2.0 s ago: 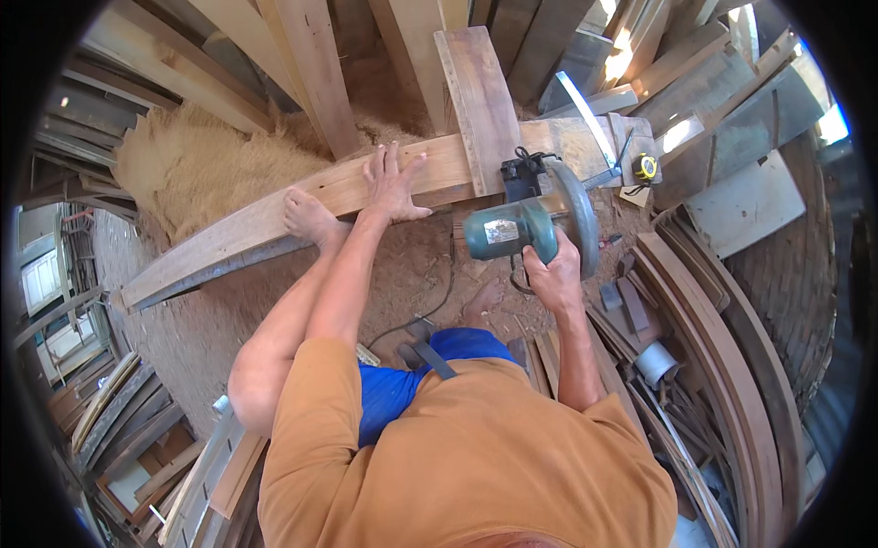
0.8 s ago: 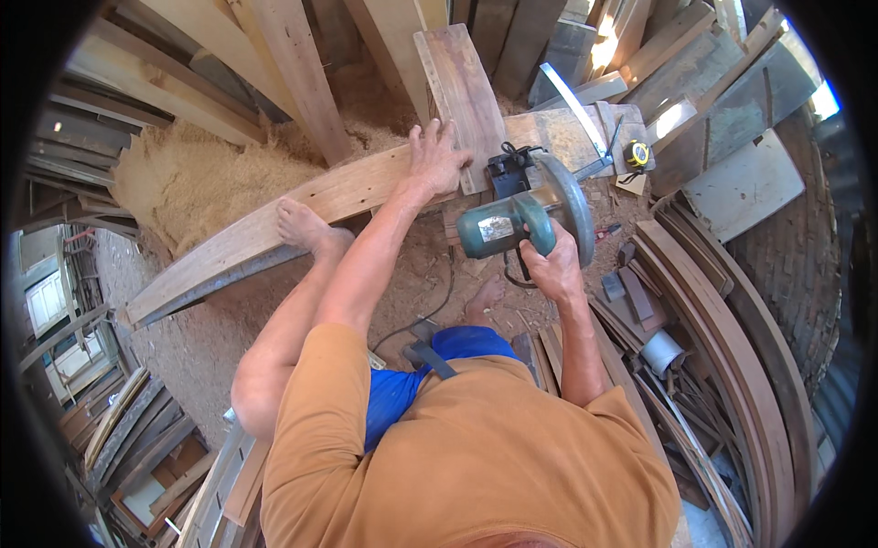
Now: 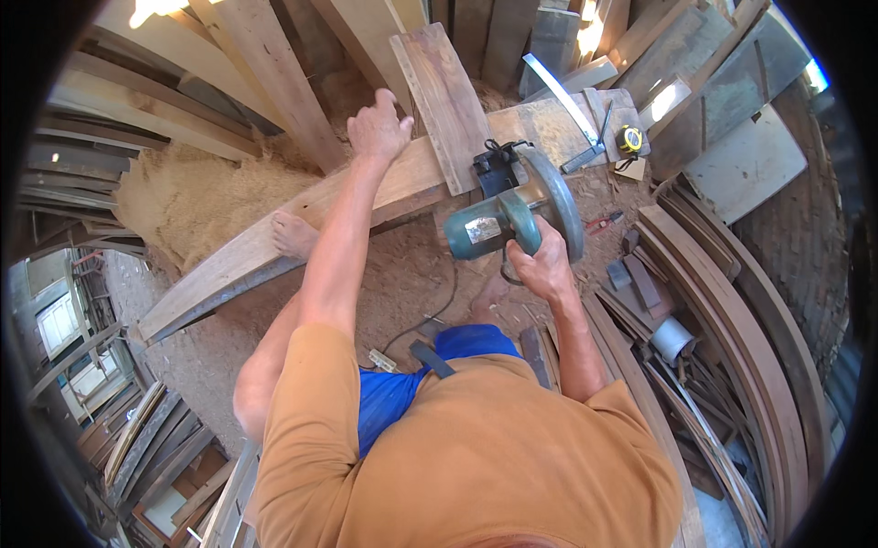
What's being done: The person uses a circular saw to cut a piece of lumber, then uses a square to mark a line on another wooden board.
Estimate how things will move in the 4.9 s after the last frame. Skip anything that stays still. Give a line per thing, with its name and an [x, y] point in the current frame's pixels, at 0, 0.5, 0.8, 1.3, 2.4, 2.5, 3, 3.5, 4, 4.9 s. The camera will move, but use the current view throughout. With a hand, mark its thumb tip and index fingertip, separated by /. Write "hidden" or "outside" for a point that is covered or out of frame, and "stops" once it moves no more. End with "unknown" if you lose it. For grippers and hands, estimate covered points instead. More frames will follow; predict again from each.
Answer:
teal circular saw: [516, 215] [515, 216] [516, 216] [516, 216] [517, 216] [516, 216] [537, 241] [542, 231] [510, 221] [487, 211]
left hand: [408, 118]/[397, 111] [442, 166]/[450, 160] [442, 165]/[452, 159] [440, 185]/[457, 173] [415, 223]/[402, 164] [412, 219]/[399, 160] [411, 218]/[406, 166] stops
right hand: [513, 243]/[518, 228] [514, 242]/[519, 229] [515, 243]/[519, 229] [515, 244]/[520, 230] [516, 243]/[519, 226] [516, 243]/[519, 226] [537, 271]/[541, 258] [539, 258]/[543, 248] [510, 250]/[516, 240] [488, 245]/[492, 237]

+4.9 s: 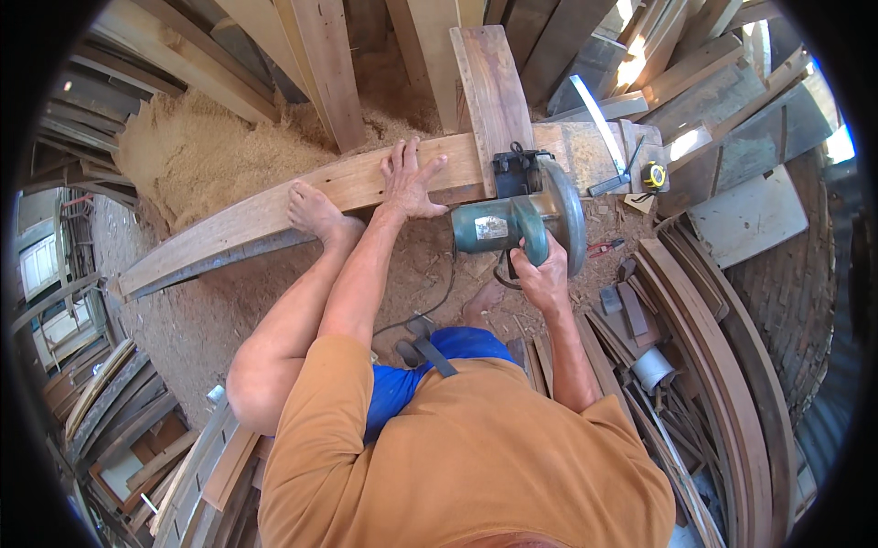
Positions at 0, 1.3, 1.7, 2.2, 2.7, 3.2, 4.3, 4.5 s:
teal circular saw: [521, 219] [570, 261] [568, 246] stops
right hand: [517, 252]/[521, 245] [562, 291]/[566, 277] [562, 271]/[568, 257] stops

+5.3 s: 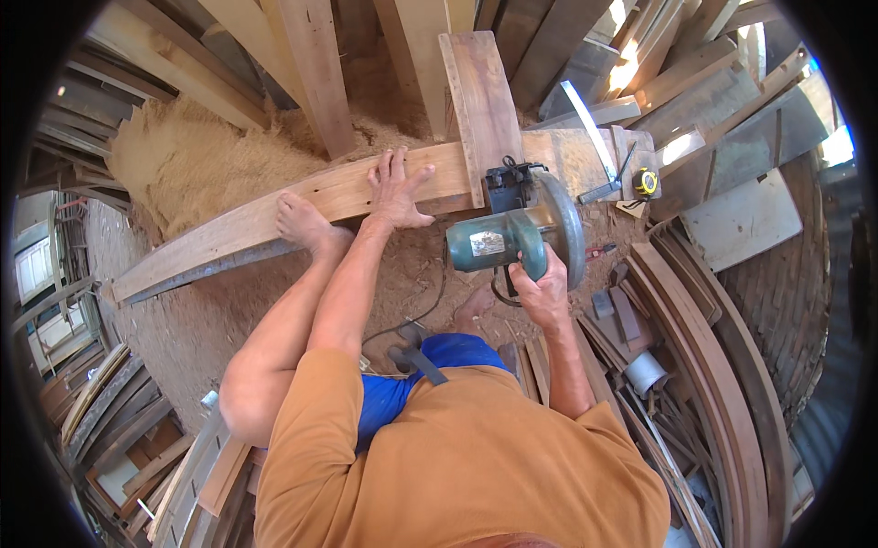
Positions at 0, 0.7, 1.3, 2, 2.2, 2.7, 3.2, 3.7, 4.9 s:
teal circular saw: [519, 232] [507, 221] [506, 212] [505, 203] [504, 199] [502, 191] [500, 181] [497, 171] [495, 154]
right hand: [515, 266]/[521, 256] [502, 257]/[507, 249] [500, 249]/[505, 242] [498, 239]/[504, 233] [498, 234]/[503, 228] [496, 227]/[502, 221] [495, 215]/[500, 210] [492, 201]/[498, 195] [487, 185]/[490, 178]

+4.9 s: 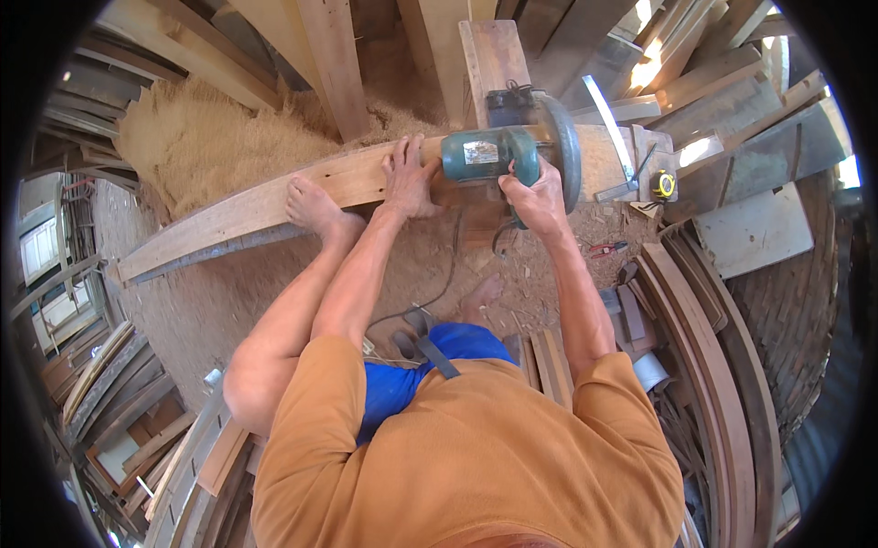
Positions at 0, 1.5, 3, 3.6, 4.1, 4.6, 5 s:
teal circular saw: [514, 148] [510, 116] [575, 300] [572, 287] [539, 261] stops
small wooden offcut block: hidden [568, 151] [568, 151] [568, 151] [568, 151] [568, 151] [600, 177]
left hand: [442, 208]/[440, 161] [434, 208]/[436, 157] [411, 198]/[423, 148] [400, 203]/[424, 151] [404, 206]/[433, 156] [420, 210]/[435, 161] [432, 213]/[441, 163]
right hand: [504, 179]/[507, 172] [497, 136]/[502, 122] [560, 299]/[566, 294] [553, 284]/[556, 282] [508, 271]/[511, 265] [568, 177]/[598, 164] [580, 196]/[607, 186]

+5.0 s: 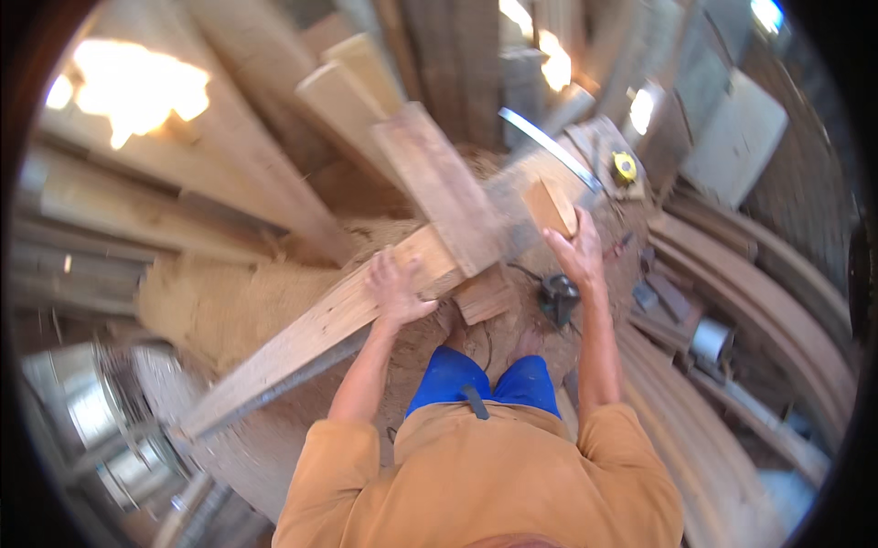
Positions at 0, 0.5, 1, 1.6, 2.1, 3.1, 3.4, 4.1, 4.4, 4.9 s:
wooden saw guide board: [439, 189] [439, 189] [439, 189] [439, 189] [450, 171] [541, 164] [525, 178] [533, 176] stops
small wooden offcut block: [550, 207] [354, 219] [137, 413] hidden hidden hidden hidden hidden hidden hidden
metal try square: [558, 151] [558, 151] [558, 151] [558, 151] [558, 151] [558, 151] [558, 151] [557, 154] [560, 156] [575, 164]
left hand: [432, 304]/[419, 258] [460, 291]/[448, 244] [462, 263]/[448, 235] [465, 277]/[448, 238] [453, 289]/[445, 248] [416, 263]/[397, 238] [411, 264]/[395, 241] stops
right hand: [547, 230]/[570, 206] [406, 200]/[410, 168] [196, 337]/[178, 311] [381, 270]/[378, 255] [509, 219]/[527, 195] [603, 208]/[602, 203] [585, 216]/[584, 214] [587, 205]/[603, 214] [579, 199]/[609, 207] [592, 213]/[600, 216]

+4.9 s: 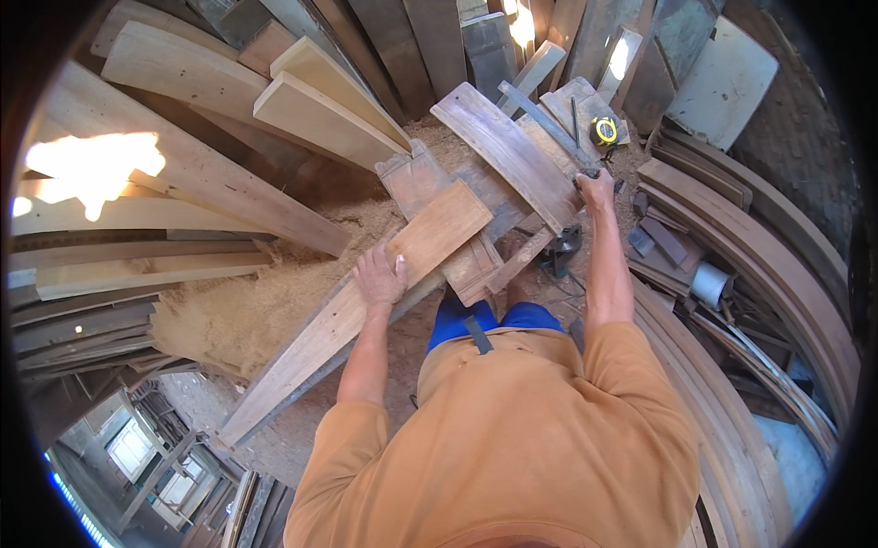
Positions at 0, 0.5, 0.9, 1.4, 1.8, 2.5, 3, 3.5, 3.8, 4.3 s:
long wooden beam: [340, 315] [340, 315] [340, 315] [340, 315] [340, 315] [340, 315] [340, 308] [319, 338] [328, 338] [347, 312]
metal try square: [551, 129] [558, 121] [483, 182] [471, 179] [468, 178] [463, 174] [498, 190] hidden hidden hidden
left hand: [399, 259]/[382, 241] [398, 259]/[381, 242] [398, 261]/[381, 242] [397, 263]/[382, 242] [394, 266]/[378, 243] [396, 264]/[377, 242] [402, 301]/[385, 257] [353, 340]/[325, 301] [360, 338]/[337, 300] [342, 346]/[335, 296]
right hand: [576, 174]/[585, 175] [587, 168]/[593, 165] [503, 222]/[505, 219] [488, 226]/[489, 225] [485, 225]/[483, 226] [485, 225]/[483, 222] [500, 205]/[505, 205] [484, 195]/[495, 185] [503, 188]/[514, 183] [498, 177]/[505, 172]

